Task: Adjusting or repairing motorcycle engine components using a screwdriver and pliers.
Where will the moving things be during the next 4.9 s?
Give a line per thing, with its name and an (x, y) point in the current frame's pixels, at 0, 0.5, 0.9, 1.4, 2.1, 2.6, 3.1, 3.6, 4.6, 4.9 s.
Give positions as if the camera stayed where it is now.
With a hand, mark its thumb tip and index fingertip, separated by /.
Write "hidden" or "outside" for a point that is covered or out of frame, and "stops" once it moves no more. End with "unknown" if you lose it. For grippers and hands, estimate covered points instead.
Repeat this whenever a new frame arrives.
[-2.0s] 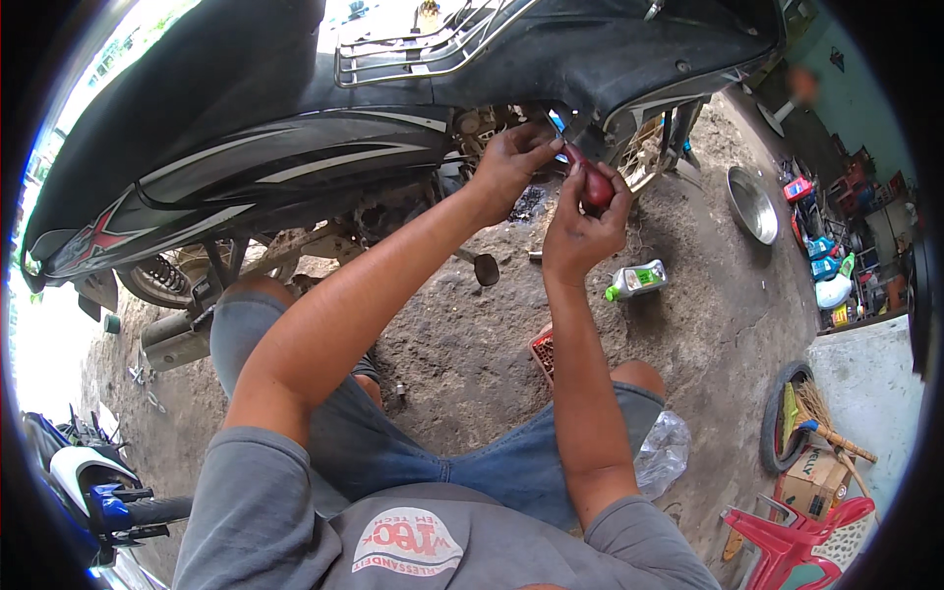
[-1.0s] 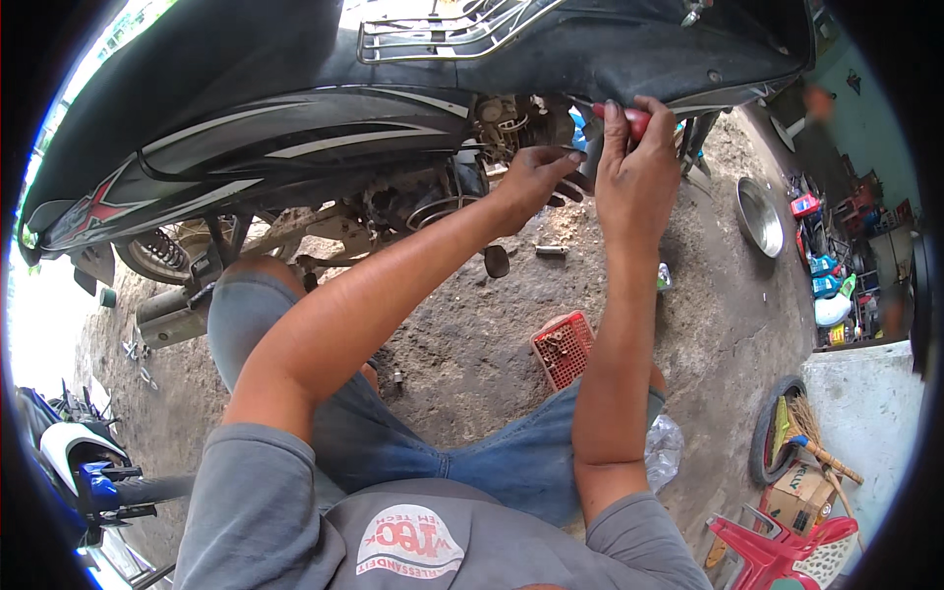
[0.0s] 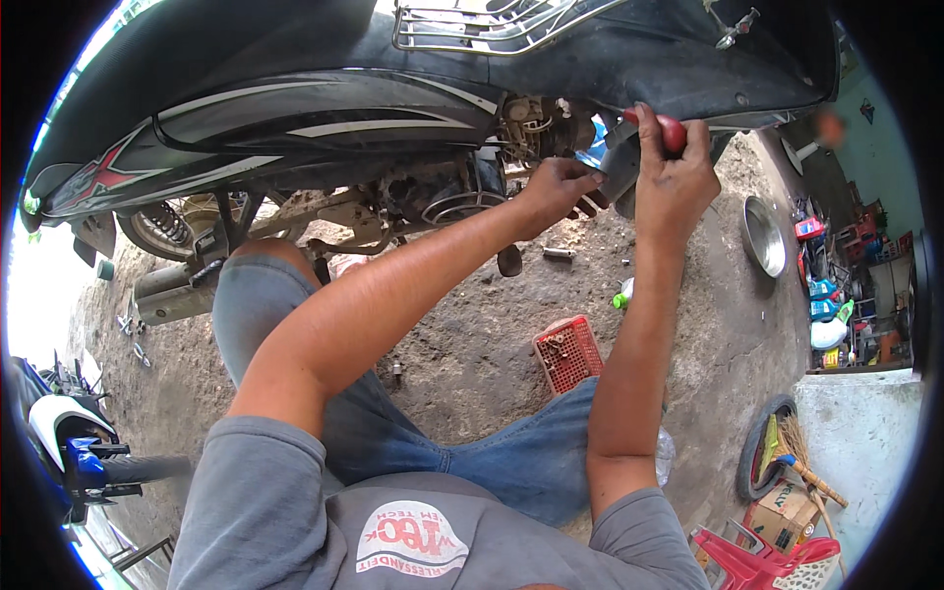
left hand: (603, 176)/(603, 188) (633, 165)/(641, 177) (635, 162)/(647, 173) (630, 159)/(639, 176) (624, 152)/(628, 177) (620, 153)/(623, 178) (619, 147)/(626, 177) stops
right hand: (636, 110)/(668, 135) (634, 112)/(665, 146) (637, 111)/(664, 148) (639, 112)/(663, 151) (632, 113)/(659, 140) (638, 127)/(650, 93) (641, 130)/(658, 85) (646, 125)/(674, 111) (648, 130)/(665, 107) unknown

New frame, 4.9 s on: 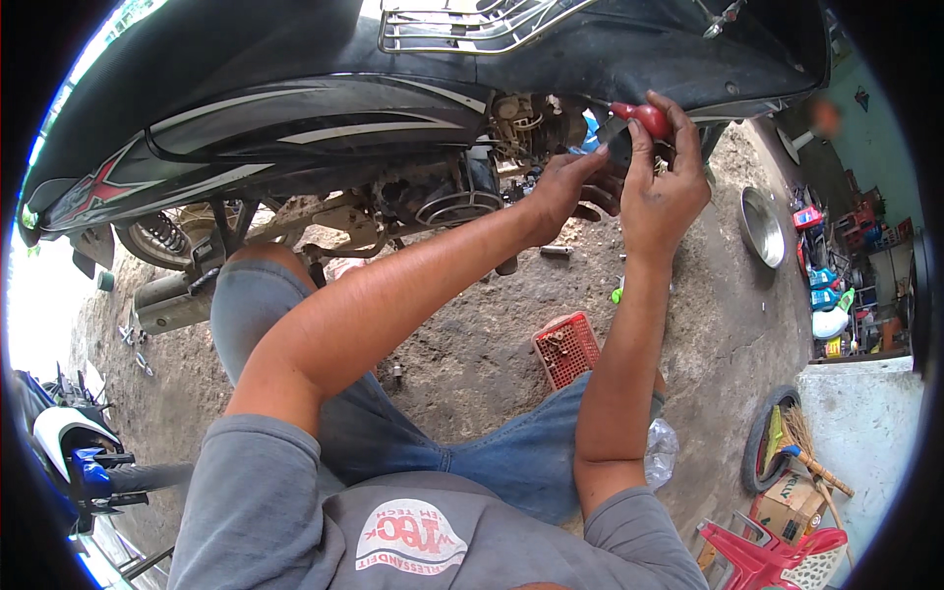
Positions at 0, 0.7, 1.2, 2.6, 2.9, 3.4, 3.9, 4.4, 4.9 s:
left hand: (604, 144)/(620, 179) (607, 152)/(616, 184) (608, 154)/(615, 186) (609, 156)/(618, 187) (611, 160)/(620, 190) stops

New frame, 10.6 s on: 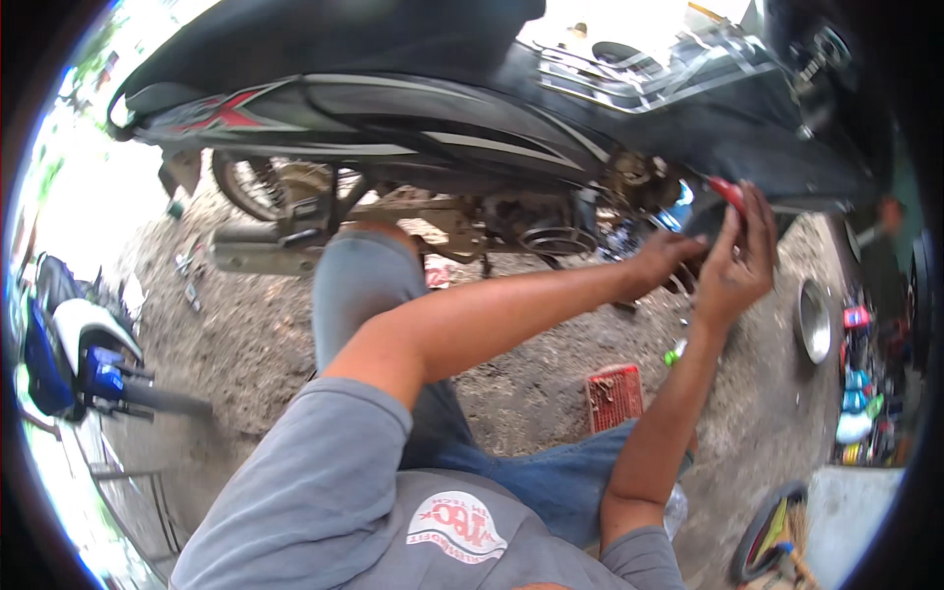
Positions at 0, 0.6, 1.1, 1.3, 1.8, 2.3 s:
red-handled screwdriver: (721, 186) (717, 186) (720, 187) (724, 191) (702, 222) (717, 253)
left hand: (706, 241)/(706, 266) (712, 217)/(718, 239) (713, 219)/(723, 238) (713, 223)/(723, 243) (692, 225)/(700, 244) (694, 221)/(698, 247)
right hand: (740, 210)/(748, 187) (731, 207)/(737, 181) (732, 208)/(740, 183) (732, 210)/(741, 188) (698, 224)/(725, 210) (744, 261)/(757, 266)

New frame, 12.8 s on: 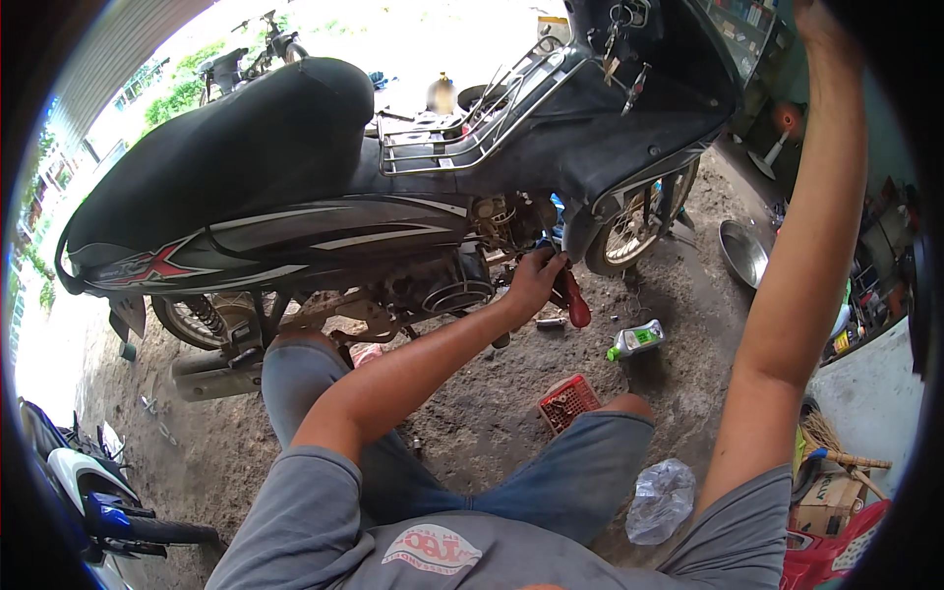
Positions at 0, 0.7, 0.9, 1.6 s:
red-handled screwdriver: (569, 286) (568, 288) (570, 287) (598, 252)
left hand: (564, 254)/(568, 267) (565, 253)/(567, 267) (565, 251)/(567, 265) (587, 221)/(598, 234)

